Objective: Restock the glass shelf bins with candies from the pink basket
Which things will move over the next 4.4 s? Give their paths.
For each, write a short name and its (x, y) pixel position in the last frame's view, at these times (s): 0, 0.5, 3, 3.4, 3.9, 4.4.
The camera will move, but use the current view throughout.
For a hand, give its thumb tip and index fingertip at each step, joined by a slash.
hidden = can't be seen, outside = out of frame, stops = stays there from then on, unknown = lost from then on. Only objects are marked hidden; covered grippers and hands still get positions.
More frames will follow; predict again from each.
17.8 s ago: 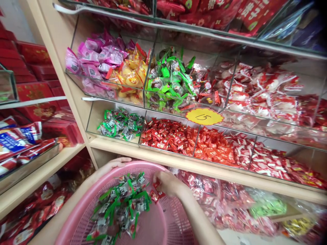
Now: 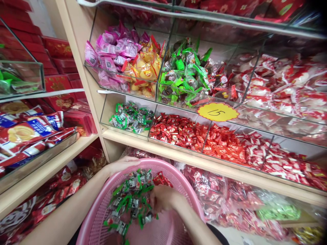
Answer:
pile of green-wrapped candies: (130, 201) (130, 201) hidden (123, 206) (126, 199) (126, 199)
right hand: (159, 212)/(153, 210) (152, 192)/(151, 189) unknown

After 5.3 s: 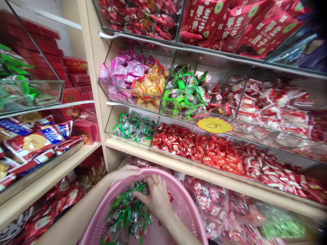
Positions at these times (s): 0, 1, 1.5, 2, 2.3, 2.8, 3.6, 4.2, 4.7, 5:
red-wrapped candy: hidden (174, 146) (164, 182) hidden hidden hidden hidden hidden hidden hidden
red-wrapped candy: hidden hidden hidden hidden hidden (172, 143) (167, 182) (163, 179) hidden hidden
right hand: (135, 193)/(143, 184) (175, 146)/(177, 143) (166, 185)/(162, 179) (159, 178)/(158, 175) (171, 152)/(171, 151) (169, 145)/(170, 142) (169, 186)/(171, 184) (162, 175)/(163, 175) (185, 148)/(184, 147) (181, 147)/(181, 147)

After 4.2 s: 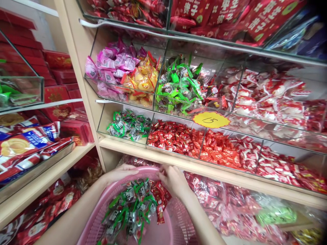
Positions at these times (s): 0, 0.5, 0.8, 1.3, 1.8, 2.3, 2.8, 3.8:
red-wrapped candy: hidden hidden hidden (179, 141) (157, 181) (155, 178) hidden hidden
right hand: (160, 173)/(160, 173) (182, 145)/(180, 144) (178, 144)/(178, 144) (178, 141)/(178, 144) (158, 177)/(160, 186) (158, 178)/(158, 180) (163, 159)/(163, 165) (178, 148)/(178, 154)

